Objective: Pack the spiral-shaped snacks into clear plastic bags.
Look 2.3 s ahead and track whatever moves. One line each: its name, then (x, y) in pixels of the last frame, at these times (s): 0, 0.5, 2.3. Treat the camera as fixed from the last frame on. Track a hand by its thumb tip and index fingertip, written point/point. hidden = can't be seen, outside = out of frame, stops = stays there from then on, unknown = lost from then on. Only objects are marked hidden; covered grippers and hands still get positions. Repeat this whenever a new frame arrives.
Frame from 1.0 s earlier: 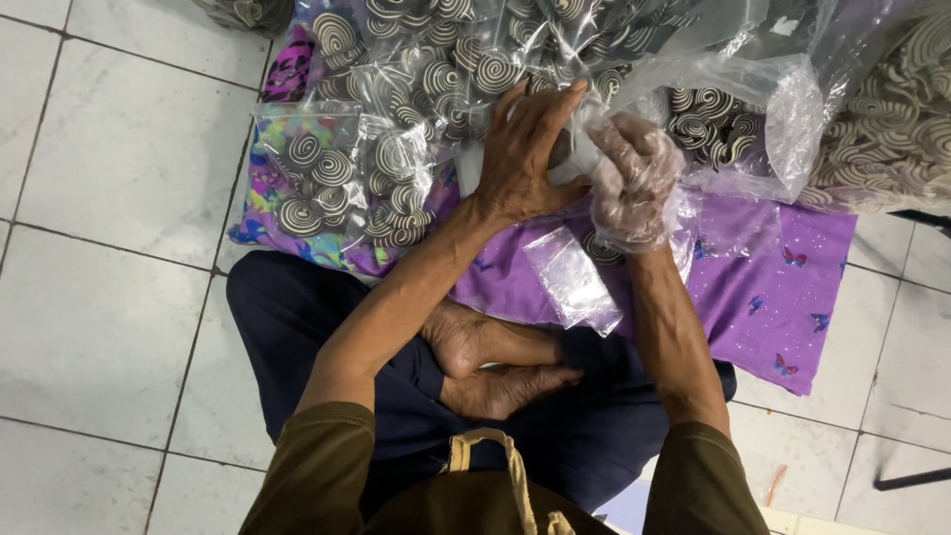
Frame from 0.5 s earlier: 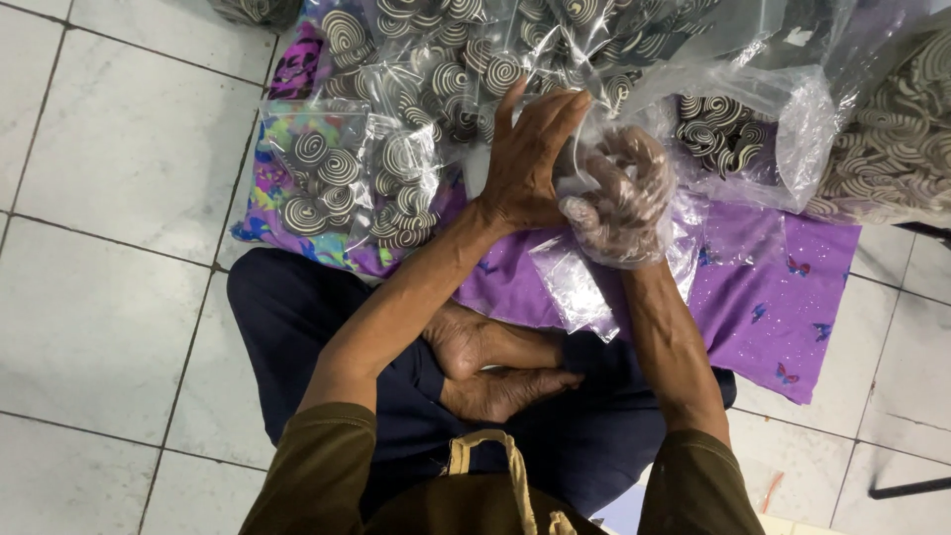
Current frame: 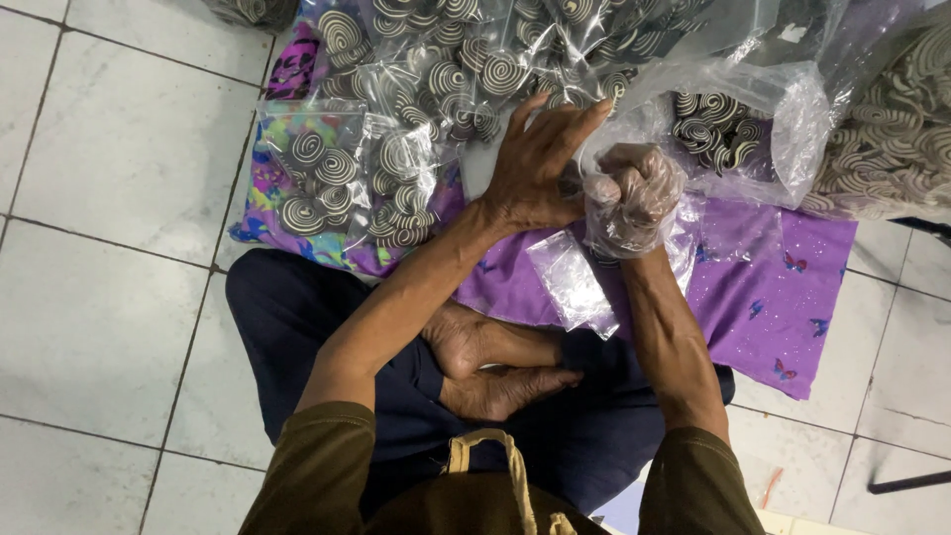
left hand: (618, 205)/(597, 112) (604, 182)/(598, 103) (614, 183)/(594, 99)
right hand: (603, 173)/(608, 153) (706, 135)/(697, 143) (698, 124)/(686, 150)

